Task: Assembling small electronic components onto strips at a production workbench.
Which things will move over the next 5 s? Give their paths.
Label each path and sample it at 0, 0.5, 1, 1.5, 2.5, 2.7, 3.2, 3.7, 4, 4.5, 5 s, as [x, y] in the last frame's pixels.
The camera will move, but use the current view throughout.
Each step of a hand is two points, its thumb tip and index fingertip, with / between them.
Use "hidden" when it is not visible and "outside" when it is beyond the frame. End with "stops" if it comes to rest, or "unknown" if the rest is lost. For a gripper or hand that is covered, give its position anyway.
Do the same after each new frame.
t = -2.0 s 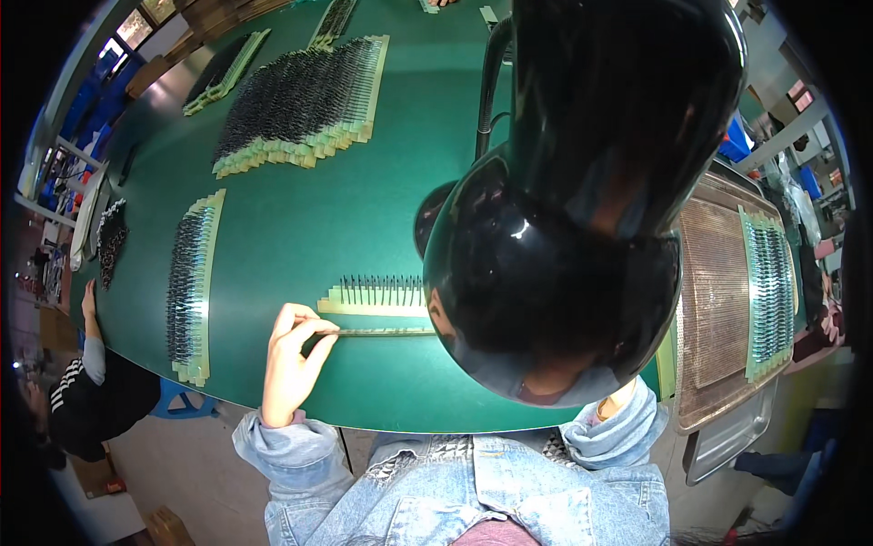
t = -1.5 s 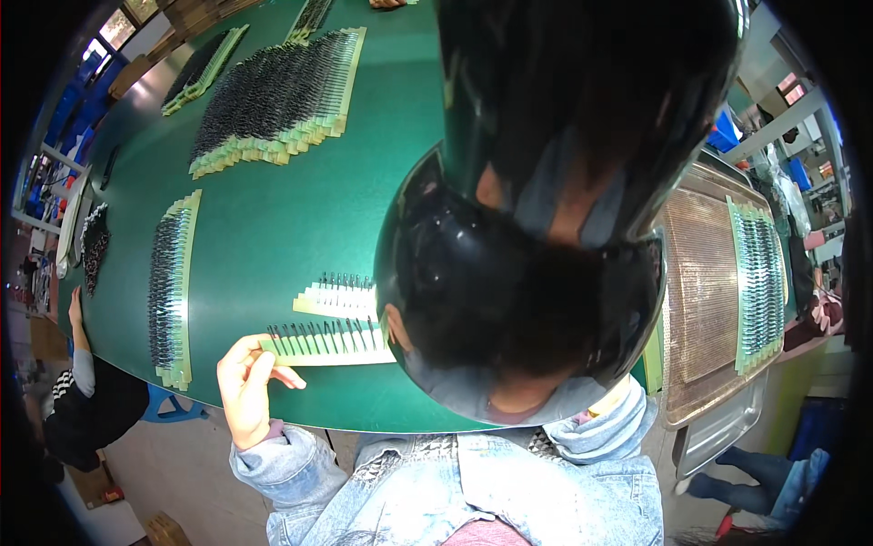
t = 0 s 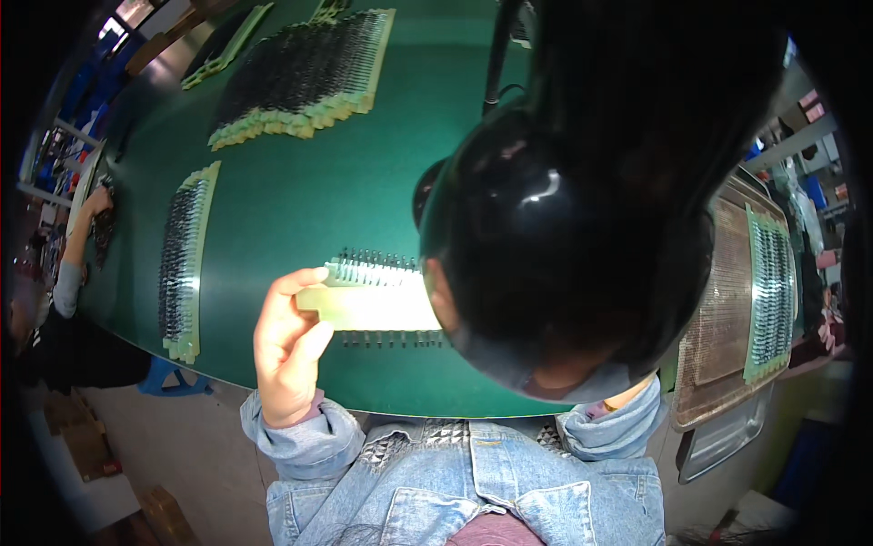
green strip of black components: [402, 313] [472, 353] [191, 242] [202, 262] stops
small bunch of green component strips: [389, 270] [389, 270] [389, 270] [399, 293] [398, 313] [385, 323] [382, 334] [411, 333] [408, 330] [411, 313] [317, 307]
left hand: [327, 323]/[316, 266] [413, 383]/[418, 348] [194, 312]/[188, 303] [287, 299]/[272, 255] [298, 317]/[300, 309] [277, 319]/[288, 316] [270, 332]/[285, 322] [341, 317]/[362, 309] [347, 318]/[351, 285] [400, 338]/[377, 289] [275, 380]/[279, 362]
right hand: [641, 288]/[626, 275] [631, 281]/[622, 269] [555, 318]/[557, 292] [545, 326]/[554, 288] [569, 315]/[564, 300] [576, 332]/[568, 324] [598, 317]/[582, 314] [658, 291]/[653, 272] [682, 292]/[667, 276] [674, 290]/[653, 281] [628, 305]/[626, 267]

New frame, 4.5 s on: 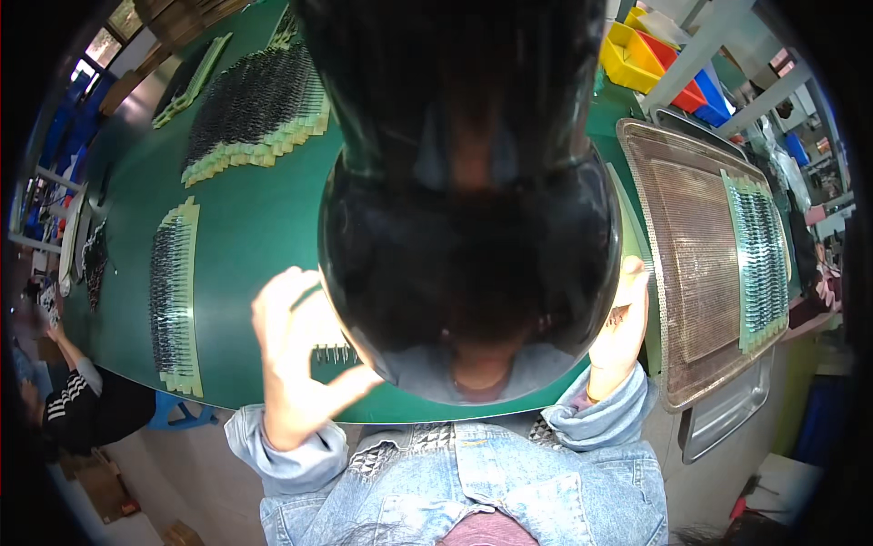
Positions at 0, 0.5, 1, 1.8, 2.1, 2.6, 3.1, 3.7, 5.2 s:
small bunch of green component strips: [327, 334] [281, 331] [166, 294] [158, 290] stops
bundle of green component strips: [745, 259] [745, 259] [745, 259] [745, 259] [735, 261] [734, 256] [744, 262] [534, 389] [542, 294]
left hand: [364, 353]/[335, 309] [260, 403]/[263, 386] [190, 336]/[183, 329] [243, 341]/[224, 325] [271, 333]/[254, 321] [298, 321]/[283, 312] [304, 334]/[288, 318] [350, 386]/[399, 322] [322, 310]/[291, 262]
right hand: [647, 272]/[624, 265] [602, 293]/[596, 254] [607, 266]/[596, 254] [734, 373]/[755, 334] [738, 334]/[767, 327] [732, 319]/[753, 314] [752, 307]/[742, 306] [642, 448]/[621, 414] [752, 338]/[781, 315]

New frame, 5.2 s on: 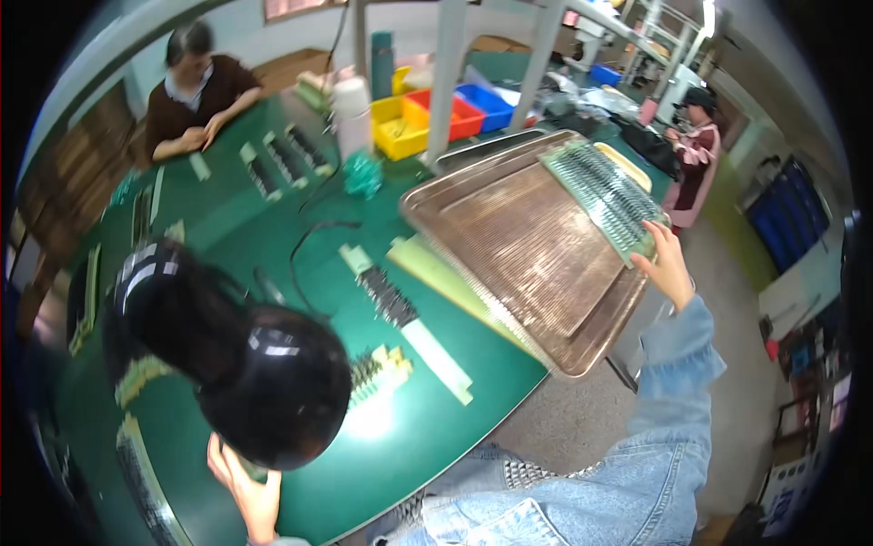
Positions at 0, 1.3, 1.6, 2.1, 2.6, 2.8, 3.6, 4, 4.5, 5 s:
bundle of green component strips: [592, 206] [586, 196] [582, 199] [591, 205] [569, 256] [488, 380] [319, 465] [320, 457] [304, 448] [349, 431]
left hand: [266, 465]/[223, 439] [235, 454]/[200, 442] [229, 456]/[204, 445] [230, 458]/[203, 442] [241, 472]/[222, 457] [353, 516]/[340, 459] [286, 514]/[227, 494] [293, 500]/[247, 471] [291, 489]/[234, 469] [271, 491]/[218, 479]
right hand: [626, 261]/[640, 221] [618, 246]/[633, 222] [605, 239]/[617, 214] [604, 229]/[608, 222] [620, 291]/[601, 282] [606, 408]/[561, 379] [402, 440]/[367, 421] [415, 428]/[383, 402] [393, 400]/[382, 367] [543, 350]/[541, 276]

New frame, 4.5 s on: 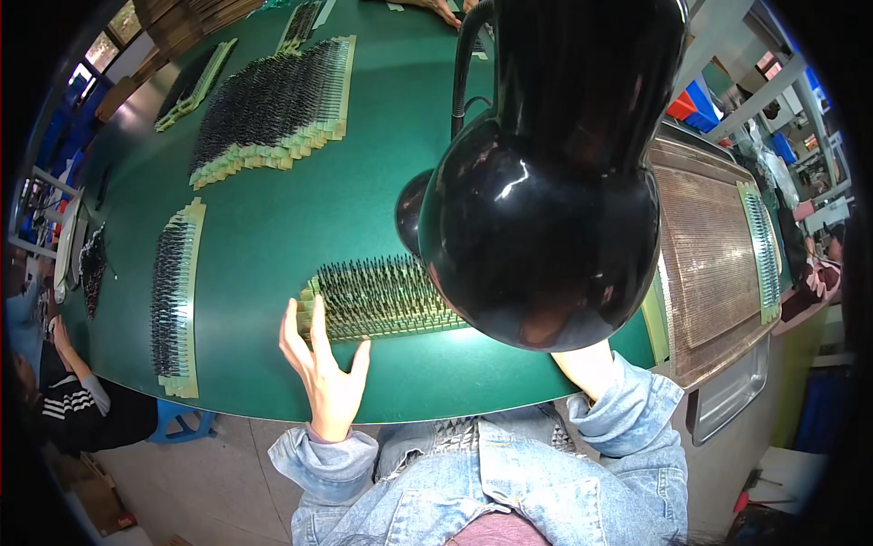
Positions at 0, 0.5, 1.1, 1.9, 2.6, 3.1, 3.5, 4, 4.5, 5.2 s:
bundle of green component strips: [416, 310] [434, 302] stops
bundle of green component strips: [757, 251] [757, 251] [749, 252] [753, 243] [710, 277] [435, 369] [433, 356] [433, 336] [441, 333] [441, 333]
left hand: [364, 346]/[319, 297] [340, 339]/[289, 301] unknown
right hand: [535, 309]/[548, 271] [686, 348]/[727, 285] [751, 305]/[774, 300] [755, 289]/[763, 286] [754, 361]/[744, 343] [554, 386]/[548, 354] [544, 367]/[542, 334] [545, 347]/[543, 301] [667, 350]/[698, 295] [757, 295]/[778, 297]

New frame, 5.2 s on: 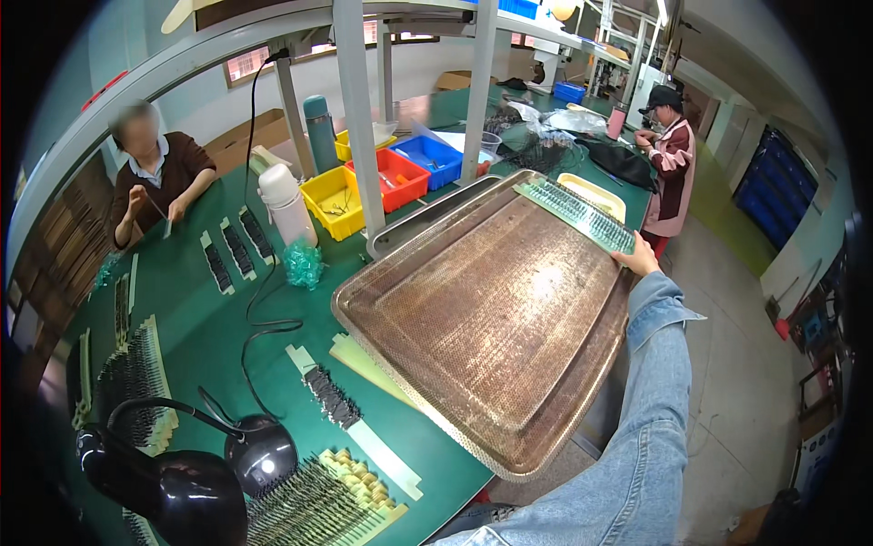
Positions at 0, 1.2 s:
right hand: [610, 255]/[634, 229] [605, 245]/[609, 240]

